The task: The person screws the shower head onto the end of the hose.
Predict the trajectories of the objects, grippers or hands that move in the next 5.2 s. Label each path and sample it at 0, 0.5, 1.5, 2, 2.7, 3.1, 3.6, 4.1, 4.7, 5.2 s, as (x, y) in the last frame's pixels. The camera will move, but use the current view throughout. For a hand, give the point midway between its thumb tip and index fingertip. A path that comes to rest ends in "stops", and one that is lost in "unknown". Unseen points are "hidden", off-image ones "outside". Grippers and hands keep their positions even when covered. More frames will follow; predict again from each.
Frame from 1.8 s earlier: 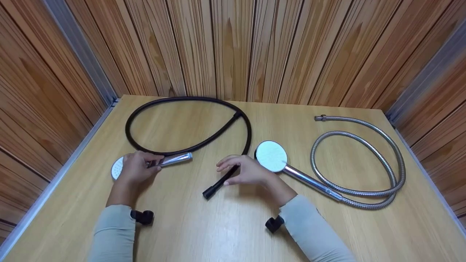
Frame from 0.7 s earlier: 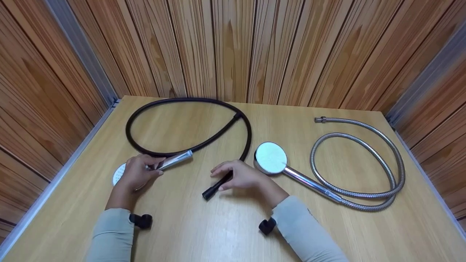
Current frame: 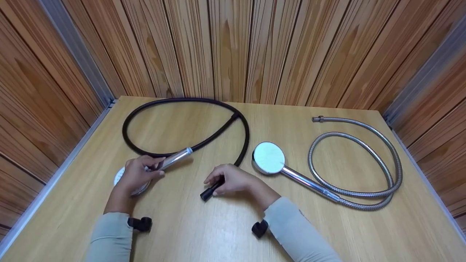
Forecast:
right hand: (212, 190) (213, 194) (207, 174) (210, 163) (211, 160) (211, 161) stops

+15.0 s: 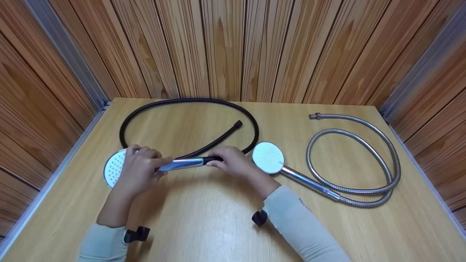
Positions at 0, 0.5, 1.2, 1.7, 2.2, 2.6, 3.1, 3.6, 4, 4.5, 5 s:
chrome shower head: (164, 166) (163, 166) (165, 168) (166, 169) (166, 168) (161, 168) (161, 169) (163, 173) (164, 175) (163, 177) (158, 178)
left hand: (174, 167) (173, 167) (174, 168) (175, 167) (176, 168) (172, 168) (170, 168) (172, 172) (173, 175) (171, 178) (167, 178)
right hand: (211, 163) (210, 163) (212, 165) (213, 167) (213, 167) (214, 162) (218, 161) (218, 163) (218, 166) stops

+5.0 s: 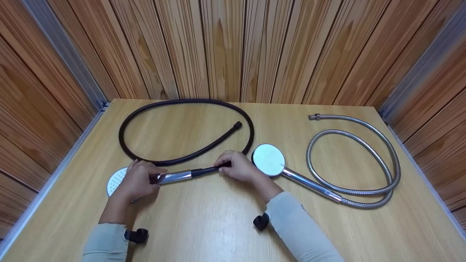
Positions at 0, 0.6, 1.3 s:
chrome shower head: (158, 179) (154, 182) (147, 175)

